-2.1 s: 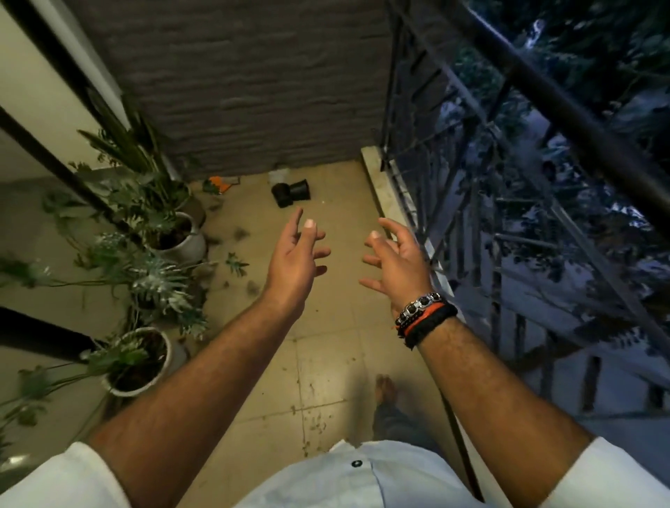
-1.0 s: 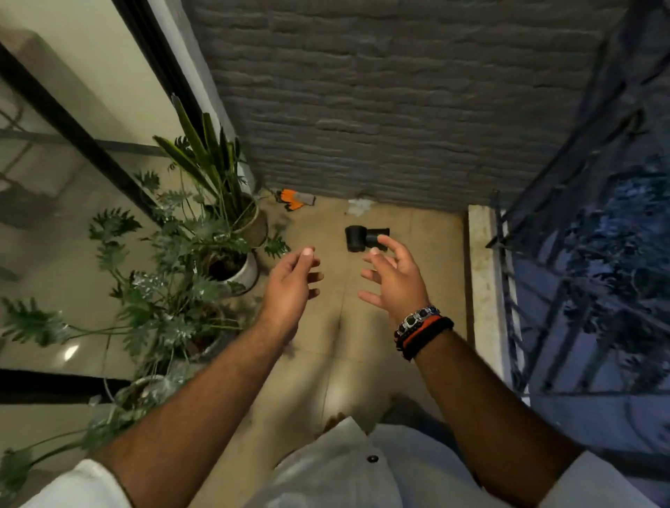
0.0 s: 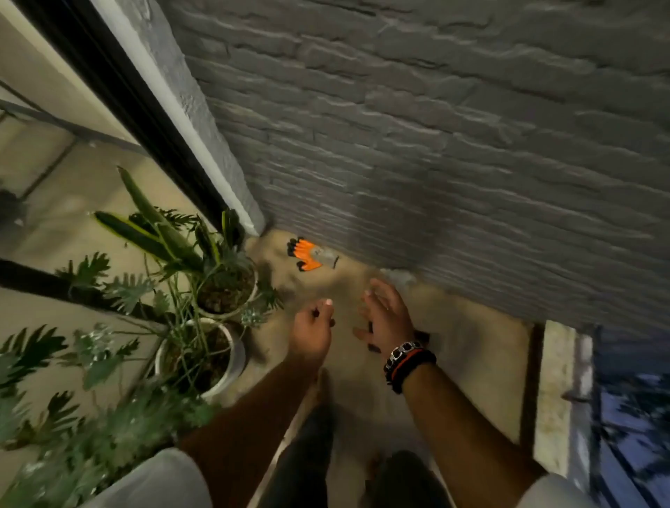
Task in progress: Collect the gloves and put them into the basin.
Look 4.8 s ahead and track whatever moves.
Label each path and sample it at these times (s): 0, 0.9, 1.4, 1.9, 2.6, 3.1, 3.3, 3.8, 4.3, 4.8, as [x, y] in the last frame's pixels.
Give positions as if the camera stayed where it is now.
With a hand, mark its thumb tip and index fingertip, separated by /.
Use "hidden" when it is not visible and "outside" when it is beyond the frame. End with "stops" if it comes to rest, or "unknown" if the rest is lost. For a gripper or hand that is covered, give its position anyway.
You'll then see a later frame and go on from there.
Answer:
orange and grey work gloves: [311, 253] [311, 253] [305, 253] [316, 279] [365, 257] [420, 230] [429, 246] [569, 363] outside hidden
left hand: [330, 301]/[337, 314] [315, 276]/[308, 274] [308, 267]/[302, 264] [309, 281]/[308, 277] [344, 273]/[342, 264] [406, 230]/[392, 210] [409, 243]/[412, 230] [572, 340]/[544, 324] outside unknown
right hand: [366, 290]/[367, 278] [333, 266]/[333, 263] [320, 259]/[327, 251] [328, 284]/[327, 282] [380, 264]/[380, 244] [442, 224]/[441, 205] [459, 255]/[461, 225] [598, 401]/[617, 359] outside unknown

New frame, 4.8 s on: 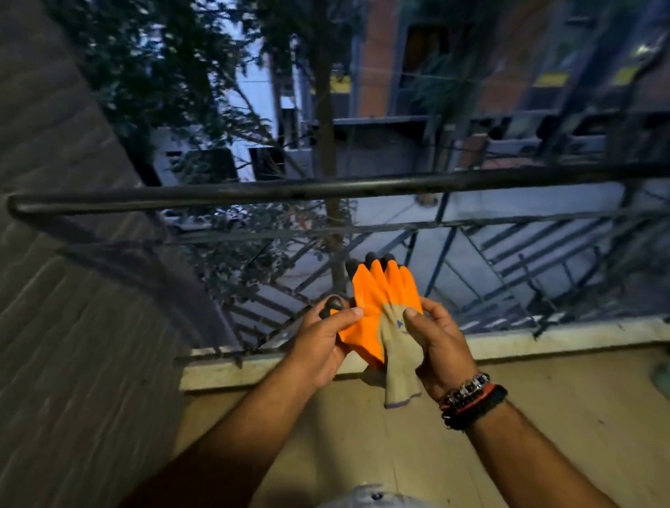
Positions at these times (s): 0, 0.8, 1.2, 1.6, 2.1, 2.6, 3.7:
orange and grey work gloves: [383, 319] [553, 381] [650, 406] outside outside outside outside
left hand: [362, 316]/[353, 311] [526, 355]/[528, 337] [618, 379]/[626, 365] [666, 366]/outside outside outside outside
right hand: [404, 314]/[405, 302] [580, 390]/[585, 374] outside outside outside outside outside

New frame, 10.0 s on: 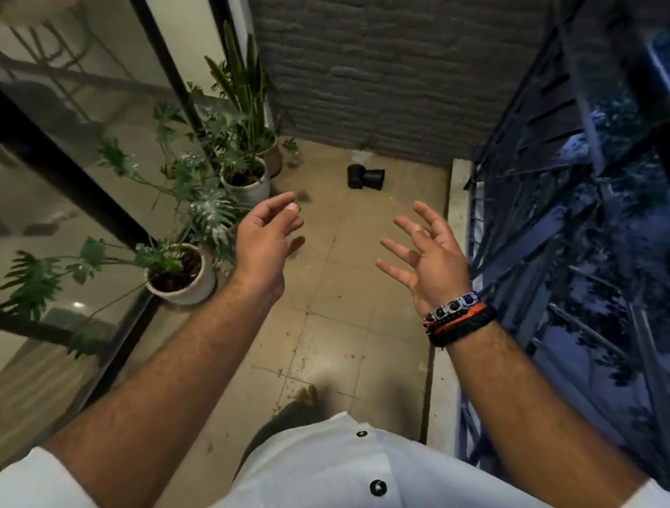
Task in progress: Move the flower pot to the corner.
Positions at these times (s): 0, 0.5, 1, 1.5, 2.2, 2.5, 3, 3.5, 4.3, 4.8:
small black plastic flower pot: [356, 176] [356, 176] [356, 176] [356, 176] [356, 176] [356, 176] [356, 176] [356, 176] [355, 175] [364, 124]
small black plastic flower pot: [374, 179] [374, 179] [374, 179] [374, 179] [374, 179] [374, 179] [374, 179] [374, 179] [374, 179] [394, 139]
left hand: [293, 208]/[295, 195] [328, 138]/[332, 127] [366, 86]/[370, 78] [382, 61]/[384, 55] [382, 18]/[384, 15] [386, 27]/[388, 26] [376, 80]/[377, 80] [362, 148]/[362, 146] [356, 170]/[353, 172] [361, 123]/[360, 122]
right hand: [416, 227]/[416, 204] [429, 181]/[435, 163] [448, 120]/[451, 106] [452, 78]/[455, 66] [431, 47]/[436, 45] [427, 54]/[429, 54] [412, 92]/[415, 92] [390, 157]/[392, 158] [379, 175]/[377, 178] [395, 133]/[396, 133]

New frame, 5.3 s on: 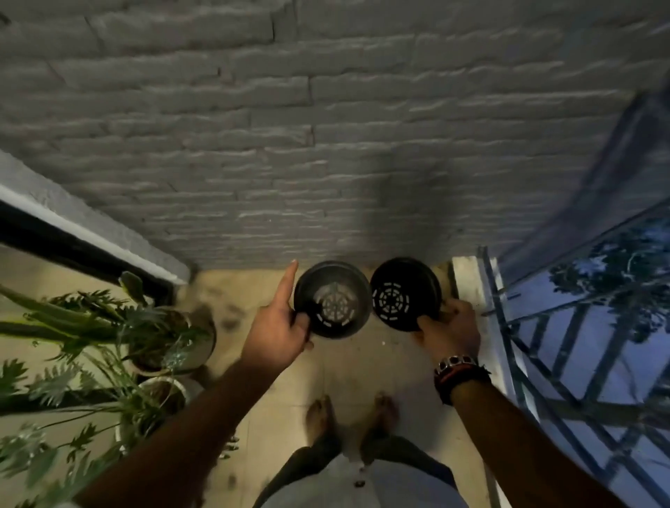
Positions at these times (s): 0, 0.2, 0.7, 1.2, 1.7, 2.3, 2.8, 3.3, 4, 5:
small black plastic flower pot: [332, 300] [337, 302] [366, 327] [456, 398] outside outside outside outside hidden hidden
small black plastic flower pot: [405, 294] [416, 313] [463, 362] outside outside outside outside outside hidden hidden
left hand: [302, 313]/[293, 260] [304, 321]/[294, 264] [322, 330]/[338, 290] [412, 366]/[454, 342] outside outside outside outside unknown
right hand: [417, 319]/[437, 302] [428, 347]/[438, 325] [471, 409]/[496, 375] outside outside outside outside outside unknown

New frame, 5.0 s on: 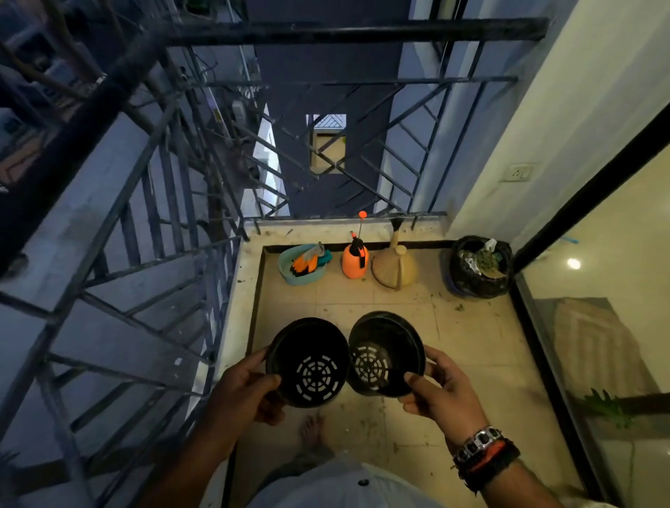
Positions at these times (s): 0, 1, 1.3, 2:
small black plastic flower pot: [308, 362] [281, 272] [287, 292] [277, 324]
small black plastic flower pot: [386, 353] [326, 249] [312, 267] [295, 298]
left hand: [277, 378]/[281, 346] [265, 280]/[264, 268] [277, 298]/[272, 297] [268, 329]/[265, 327]
right hand: [407, 376]/[412, 348] [340, 253]/[339, 240] [325, 271]/[325, 263] [301, 301]/[305, 297]

